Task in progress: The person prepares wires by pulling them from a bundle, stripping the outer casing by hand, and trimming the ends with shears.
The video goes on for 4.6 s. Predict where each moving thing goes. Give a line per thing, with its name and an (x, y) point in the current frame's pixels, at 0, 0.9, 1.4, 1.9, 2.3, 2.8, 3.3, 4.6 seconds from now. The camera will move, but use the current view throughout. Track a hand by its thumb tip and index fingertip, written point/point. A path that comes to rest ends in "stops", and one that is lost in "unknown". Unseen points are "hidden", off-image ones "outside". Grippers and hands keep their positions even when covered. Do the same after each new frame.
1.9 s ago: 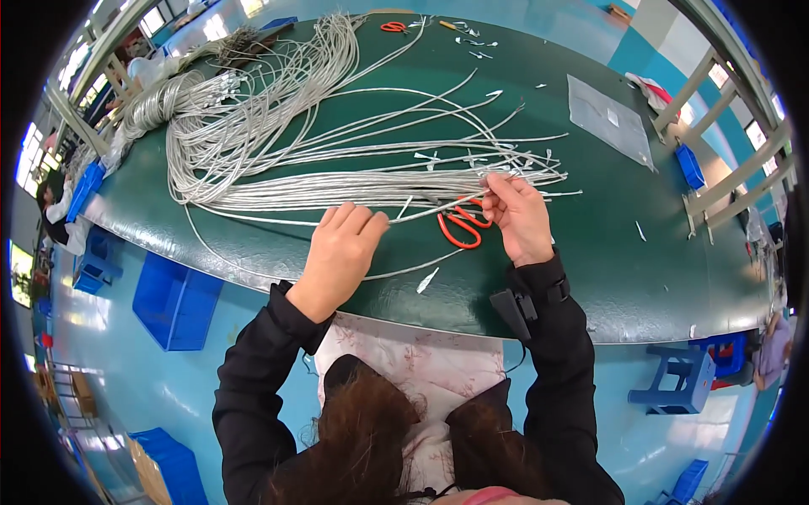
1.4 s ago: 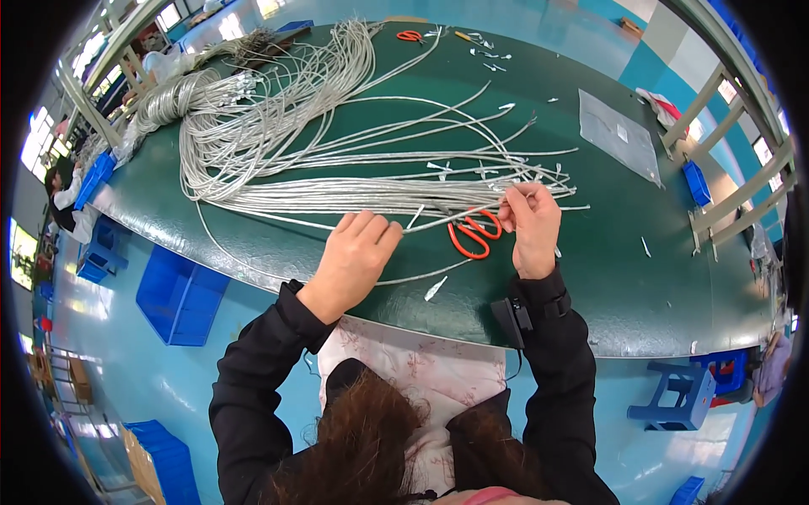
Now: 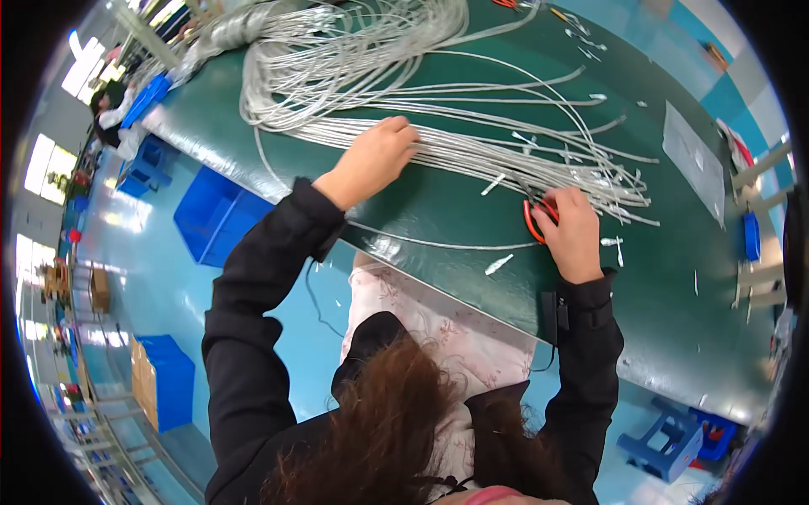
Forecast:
orange-handled shears: (536, 208) (576, 204) (571, 235) (594, 213) stops
silver wire: (359, 226) (326, 207) (412, 119) (401, 146) (388, 166) (383, 165) (385, 165) (375, 164)
left hand: (416, 152)/(419, 142) (408, 242)/(411, 229) (534, 158)/(537, 150) (550, 198)/(549, 197) (544, 195)/(541, 200) (545, 194)/(543, 204) (543, 198)/(541, 207) (532, 177)/(535, 167)
right hand: (550, 209)/(559, 197) (579, 208)/(587, 200) (562, 208)/(559, 200) (583, 191)/(573, 189) (589, 183)/(570, 182) (584, 187)/(567, 182) (579, 186)/(558, 184) (543, 186)/(534, 185)

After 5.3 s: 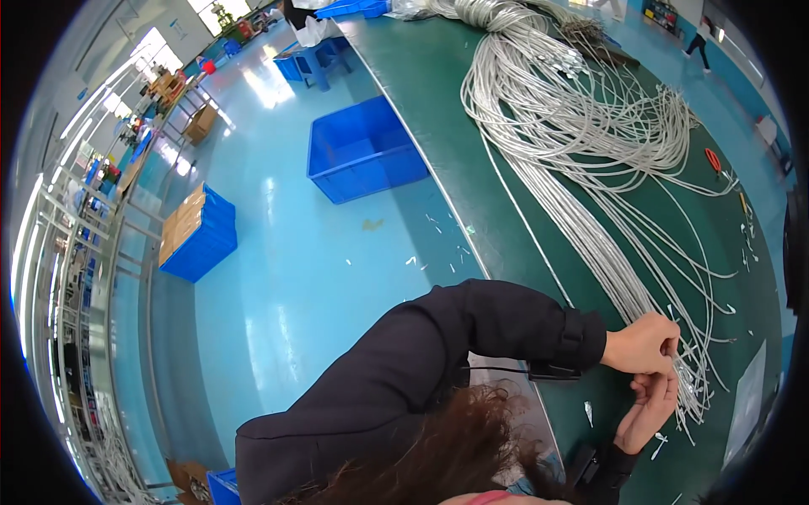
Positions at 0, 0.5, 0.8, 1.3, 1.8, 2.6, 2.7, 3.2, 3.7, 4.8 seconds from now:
silver wire: (537, 246) (544, 255) (571, 253) (549, 253) (557, 255) (546, 250) (548, 251) (548, 250) (546, 250) (570, 255)

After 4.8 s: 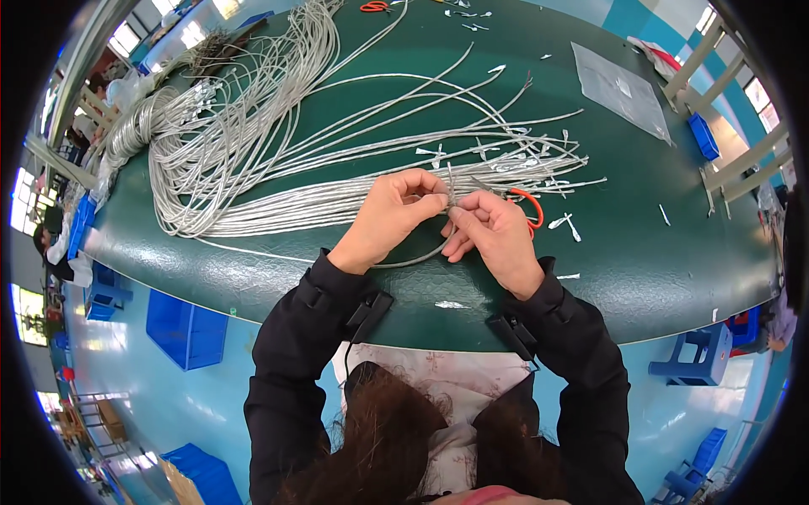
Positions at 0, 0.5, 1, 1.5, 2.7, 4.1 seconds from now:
silver wire: (272, 255) (273, 255) (267, 258) (266, 270) (271, 271) (246, 275)
left hand: (445, 201)/(449, 198) (445, 201)/(449, 196) (450, 203)/(451, 200) (457, 210)/(451, 202) (462, 209)/(455, 203) (437, 201)/(438, 204)
right hand: (457, 211)/(452, 216) (460, 209)/(455, 209) (461, 208)/(459, 201) (469, 203)/(471, 201) (472, 203)/(475, 204) (455, 203)/(457, 200)

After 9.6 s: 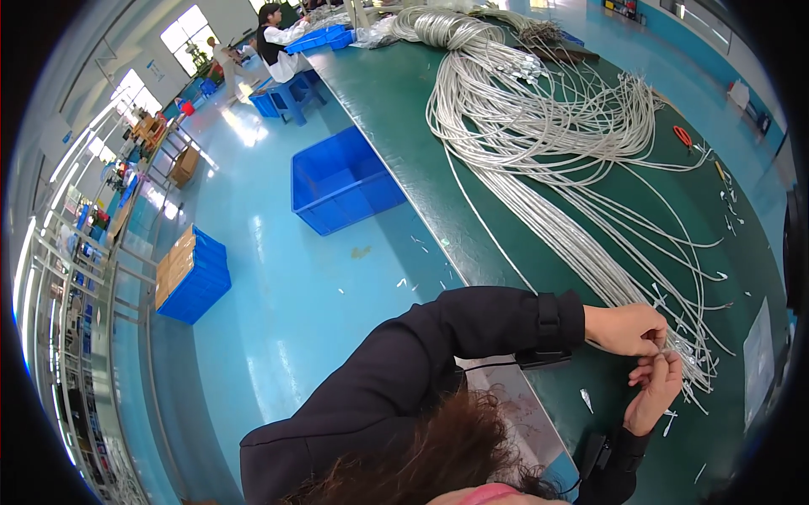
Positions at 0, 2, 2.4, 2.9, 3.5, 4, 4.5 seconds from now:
silver wire: (493, 241) (529, 247) (528, 243) (535, 245) (546, 238) (544, 240) (536, 244)
left hand: (651, 354)/(652, 348) (660, 335)/(655, 340) (663, 322)/(660, 326) (657, 341)/(659, 337) (662, 321)/(663, 325) (651, 340)/(655, 338) (649, 339)/(652, 334)
right hand: (664, 353)/(659, 353) (670, 354)/(664, 350) (680, 358)/(677, 351) (646, 347)/(639, 347) (655, 347)/(648, 345) (642, 350)/(637, 347) (636, 351)/(629, 349)

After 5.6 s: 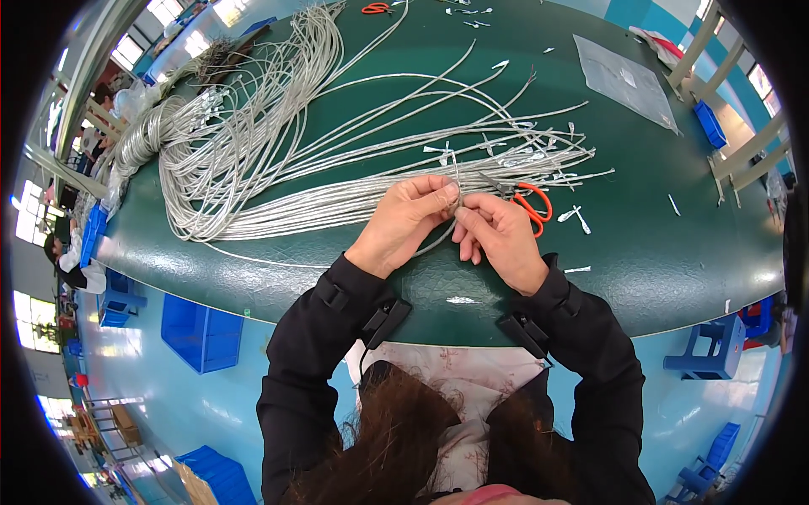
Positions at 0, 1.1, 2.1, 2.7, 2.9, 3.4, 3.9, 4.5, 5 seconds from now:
orange-handled shears: (526, 201) (526, 201) (507, 192) (507, 184) (509, 180) (505, 183) (498, 185) (494, 187) (500, 196)
silver wire: (269, 261) (280, 245) (254, 280) (254, 276) (253, 277) stops
left hand: (451, 188)/(457, 194) (460, 199)/(465, 184) (432, 172)/(439, 164) (430, 171)/(437, 165) (433, 174)/(440, 169) (442, 186)/(448, 179) (448, 188)/(453, 184) (450, 192)/(454, 186) (448, 195)/(451, 194)
right hand: (462, 212)/(451, 215) (473, 205)/(466, 207) (521, 200)/(520, 176) (515, 201)/(522, 163) (520, 200)/(525, 161) (520, 205)/(518, 166) (519, 206)/(516, 168) (517, 207)/(513, 169) (503, 212)/(505, 180)

